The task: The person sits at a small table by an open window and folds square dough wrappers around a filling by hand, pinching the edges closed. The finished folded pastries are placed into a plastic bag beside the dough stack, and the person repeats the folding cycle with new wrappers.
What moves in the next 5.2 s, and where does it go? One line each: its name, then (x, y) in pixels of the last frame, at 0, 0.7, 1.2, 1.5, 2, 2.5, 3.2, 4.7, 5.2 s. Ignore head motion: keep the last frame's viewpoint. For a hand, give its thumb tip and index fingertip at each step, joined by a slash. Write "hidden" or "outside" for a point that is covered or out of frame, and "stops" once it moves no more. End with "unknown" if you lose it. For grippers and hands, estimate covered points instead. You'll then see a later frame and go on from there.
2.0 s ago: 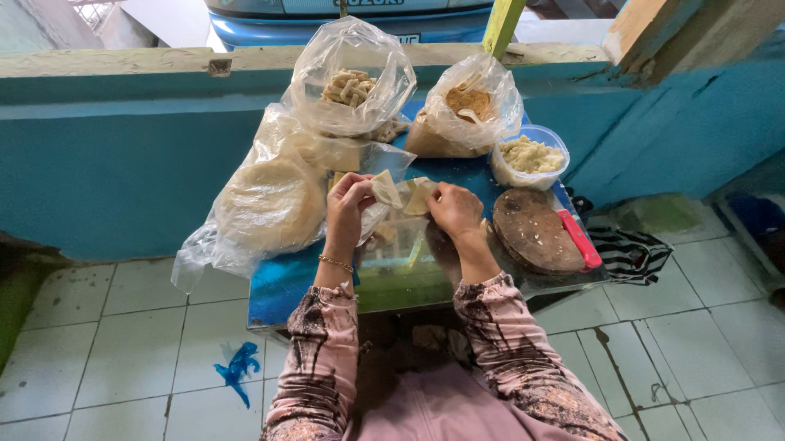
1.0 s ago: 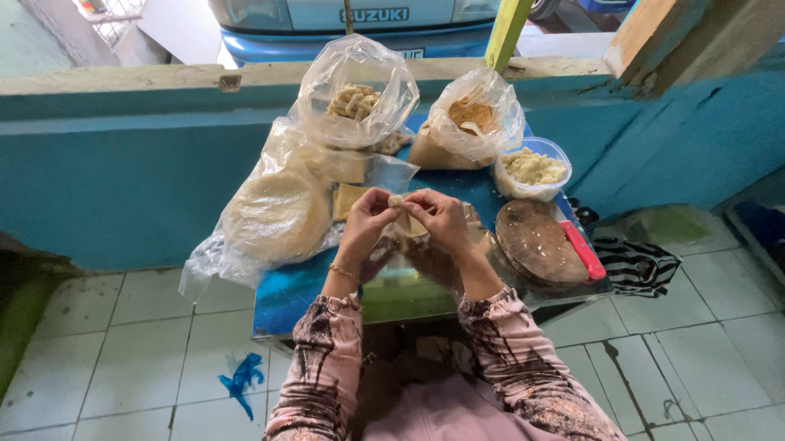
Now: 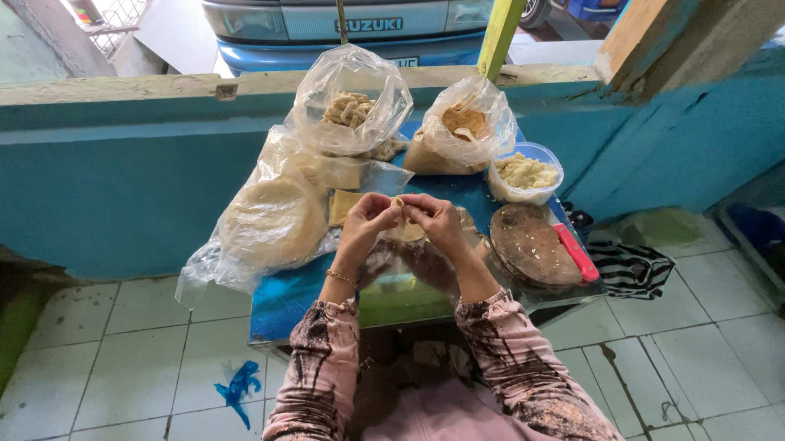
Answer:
square dough wrapper: (399, 205) (419, 196) (412, 198) (393, 213) (395, 204) (398, 210) (396, 211) (395, 208) (397, 200)
left hand: (391, 208)/(393, 206) (357, 196)/(357, 196) (394, 207)/(397, 208) (382, 201)/(385, 204) (400, 211)/(395, 210) (397, 209)/(394, 208) (393, 204)/(392, 205) (395, 210)/(387, 200) (384, 204)/(379, 200)
right hand: (406, 207)/(401, 200) (436, 189)/(433, 187) (424, 192)/(423, 185) (396, 220)/(399, 206) (407, 209)/(403, 207) (405, 209)/(401, 208) (407, 206)/(402, 208) (406, 207)/(404, 203) (420, 198)/(416, 197)

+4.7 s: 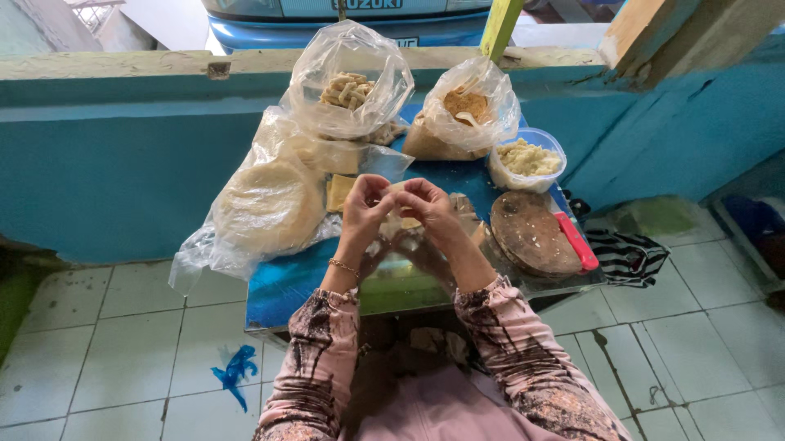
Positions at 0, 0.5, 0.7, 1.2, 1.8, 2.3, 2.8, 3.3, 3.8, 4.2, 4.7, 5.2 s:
square dough wrapper: (394, 194) (395, 185) (396, 189) (399, 192) (389, 189) (392, 195) (394, 197) (395, 194) (414, 188) (415, 209) (436, 226) (451, 202)
left hand: (394, 195)/(385, 185) (382, 189)/(378, 185) (389, 189)/(381, 184) (392, 190)/(390, 187) (365, 179)/(368, 175) (381, 182)/(384, 183) (388, 185)/(384, 186) (372, 181)/(370, 181) (393, 195)/(398, 195) (417, 230)/(416, 219) (434, 231)/(426, 214) (410, 236)/(415, 230)
right hand: (405, 193)/(403, 189) (419, 184)/(414, 183) (412, 187)/(409, 184) (407, 186)/(407, 184) (420, 182)/(418, 178) (408, 190)/(409, 177) (401, 193)/(402, 189) (416, 188)/(416, 181) (428, 184)/(426, 174) (429, 224)/(420, 201) (447, 220)/(444, 215) (459, 203)/(459, 197)

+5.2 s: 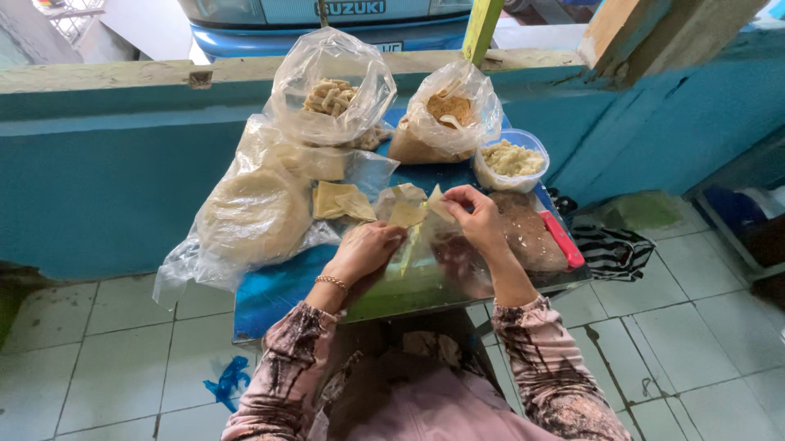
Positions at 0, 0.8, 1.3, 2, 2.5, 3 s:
square dough wrapper: (439, 205) (423, 218) (446, 213) (446, 213) (449, 210) (446, 216)
square dough wrapper: (406, 213) (407, 226) (408, 231) (410, 229) (416, 229) (423, 232)
left hand: (400, 240)/(404, 234) (404, 241)/(412, 231) (395, 232)/(395, 227) (418, 245)/(419, 246) (419, 244)/(423, 240) (419, 234)/(419, 228)
right hand: (447, 205)/(447, 199) (426, 218)/(425, 211) (457, 209)/(458, 205) stops

